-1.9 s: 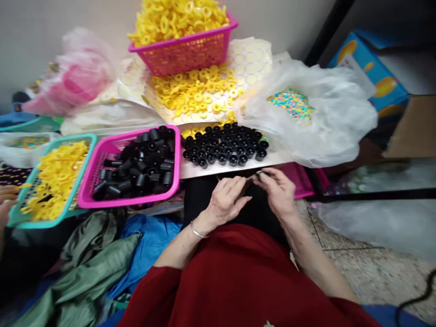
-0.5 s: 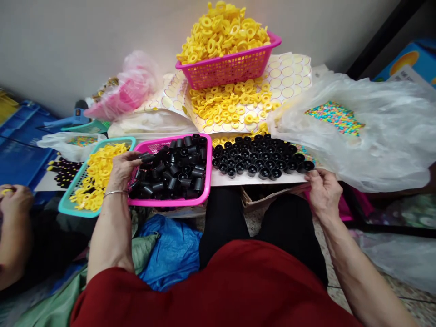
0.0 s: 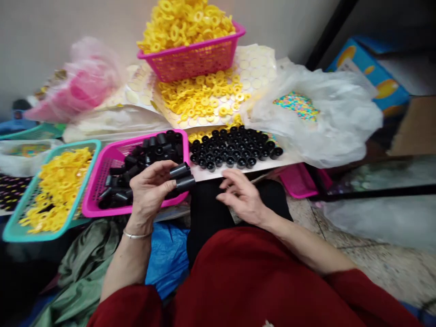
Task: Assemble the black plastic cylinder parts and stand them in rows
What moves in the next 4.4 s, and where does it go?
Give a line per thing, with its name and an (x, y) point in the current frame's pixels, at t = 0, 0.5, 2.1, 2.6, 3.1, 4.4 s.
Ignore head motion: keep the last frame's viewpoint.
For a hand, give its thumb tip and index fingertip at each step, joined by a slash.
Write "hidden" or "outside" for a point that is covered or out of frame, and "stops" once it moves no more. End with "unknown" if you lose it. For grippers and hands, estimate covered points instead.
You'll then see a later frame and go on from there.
black plastic cylinder: (185, 183) (225, 189) (244, 194) (245, 194) (244, 195) (277, 187)
black plastic cylinder: (179, 171) (221, 178) (117, 173) hidden hidden hidden
black plastic cylinder: hidden hidden hidden (112, 170) (129, 154) (256, 189)
left hand: (181, 182)/(171, 165) (224, 188)/(214, 175) (129, 181)/(126, 174) (85, 149)/(116, 162) (135, 148)/(126, 150) (261, 197)/(252, 186)
right hand: (218, 195)/(219, 177) (222, 201)/(228, 178) (246, 196)/(250, 191) (248, 196)/(251, 192) (247, 196)/(250, 192) (275, 190)/(275, 181)

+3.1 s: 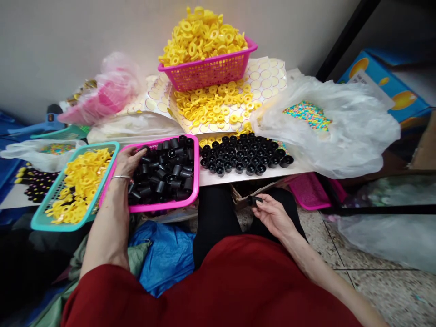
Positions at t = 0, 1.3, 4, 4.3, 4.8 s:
black plastic cylinder: (252, 201) (287, 195) (247, 197) stops
black plastic cylinder: (144, 156) (265, 195) hidden hidden hidden
left hand: (150, 151)/(141, 152) (270, 204)/(261, 193) (148, 165)/(150, 163) (147, 164)/(149, 160) (146, 156)/(149, 159)
right hand: (256, 202)/(258, 198) (285, 197)/(285, 188) (249, 198)/(251, 193) stops

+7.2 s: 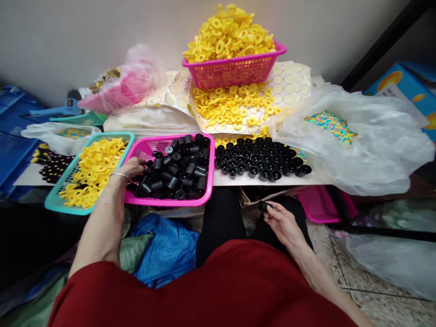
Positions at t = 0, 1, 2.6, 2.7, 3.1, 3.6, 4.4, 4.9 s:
black plastic cylinder: (263, 206) (264, 207) (261, 208) (262, 208) (258, 207) (255, 206) stops
left hand: (143, 171)/(146, 168) (146, 154)/(143, 151) (144, 185)/(141, 179) (147, 182)/(146, 174) (146, 160)/(147, 159) (146, 150)/(147, 151) (155, 161)/(153, 159) (155, 168)/(162, 163)
right hand: (266, 207)/(267, 203) (267, 207)/(268, 203) (264, 208)/(266, 204) (265, 208)/(266, 204) (261, 208)/(262, 203) (257, 207)/(259, 202) stops

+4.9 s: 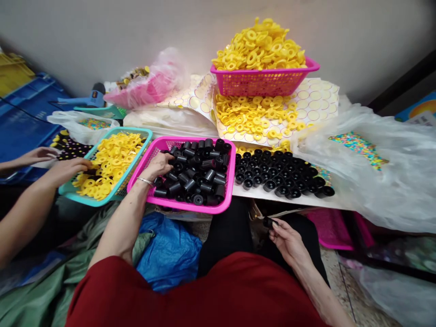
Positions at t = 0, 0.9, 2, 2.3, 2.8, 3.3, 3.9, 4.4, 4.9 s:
black plastic cylinder: (268, 222) (267, 222) (265, 222) (263, 222) (265, 221) (265, 222) (273, 225) (317, 239) (319, 235)
black plastic cylinder: hidden hidden hidden hidden hidden (159, 172) (186, 185) (283, 216) (291, 221)
left hand: (169, 168)/(176, 163) (166, 161)/(161, 157) (163, 171)/(160, 171) (169, 165)/(166, 162) (162, 158)/(161, 156) (162, 180)/(163, 174) (193, 195)/(189, 175) (300, 227)/(289, 212) (308, 233)/(294, 216)
right hand: (272, 224)/(273, 219) (269, 225)/(271, 219) (268, 223)/(269, 219) (266, 223)/(269, 219) (267, 222)/(269, 219) (268, 224)/(269, 220) (271, 229)/(272, 219) (317, 251)/(330, 239) (321, 246)/(322, 228)

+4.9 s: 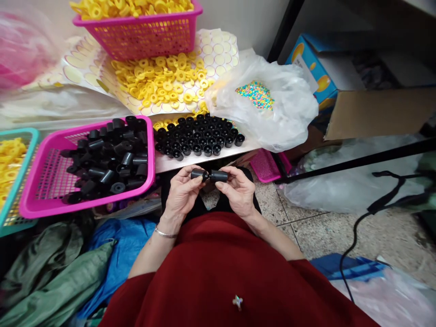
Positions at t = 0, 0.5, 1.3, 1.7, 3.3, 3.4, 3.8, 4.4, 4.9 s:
black plastic cylinder: (219, 176) (215, 176) (188, 159) hidden hidden hidden hidden hidden hidden
black plastic cylinder: (199, 174) (202, 174) (189, 161) hidden hidden hidden hidden hidden hidden
black plastic cylinder: hidden hidden hidden hidden hidden hidden (66, 171) (96, 175) (170, 185)
left hand: (204, 178)/(199, 169) (207, 177)/(201, 168) (195, 162)/(183, 154) (197, 158)/(184, 147) unknown
right hand: (216, 183)/(221, 170) (212, 184)/(215, 172) (213, 158)/(219, 156) (202, 157)/(207, 138) (142, 200)/(136, 195) (146, 195)/(136, 194) (146, 195)/(136, 194) (112, 204)/(93, 171) (168, 190)/(167, 179)

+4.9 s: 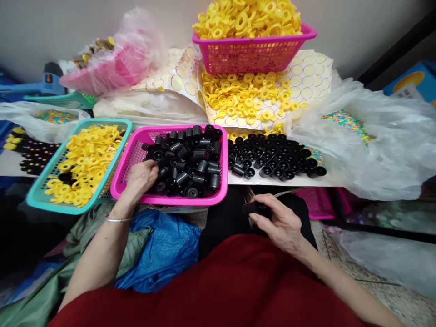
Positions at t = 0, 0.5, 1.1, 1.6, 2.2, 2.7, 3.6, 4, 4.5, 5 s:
black plastic cylinder: (255, 209) (259, 207) (256, 203) (288, 211) (300, 213) (274, 204) (267, 202) (264, 201) (262, 201) (261, 203)
black plastic cylinder: hidden (156, 167) (171, 172) (262, 203) (147, 171) hidden hidden hidden hidden hidden
left hand: (158, 168)/(157, 172) (157, 173)/(160, 166) (171, 174)/(176, 160) (260, 204)/(262, 191) (152, 166)/(149, 164) (171, 173)/(167, 160) (164, 178)/(160, 168) (164, 170)/(162, 162) (149, 163)/(143, 158) (158, 174)/(153, 167)
right hand: (252, 214)/(252, 201) (256, 211)/(262, 202) (251, 210)/(249, 194) (275, 221)/(276, 202) (298, 218)/(300, 208) (272, 208)/(275, 200) (265, 205)/(268, 198) (262, 205)/(265, 198) (261, 204)/(264, 198) (259, 204)/(262, 199)

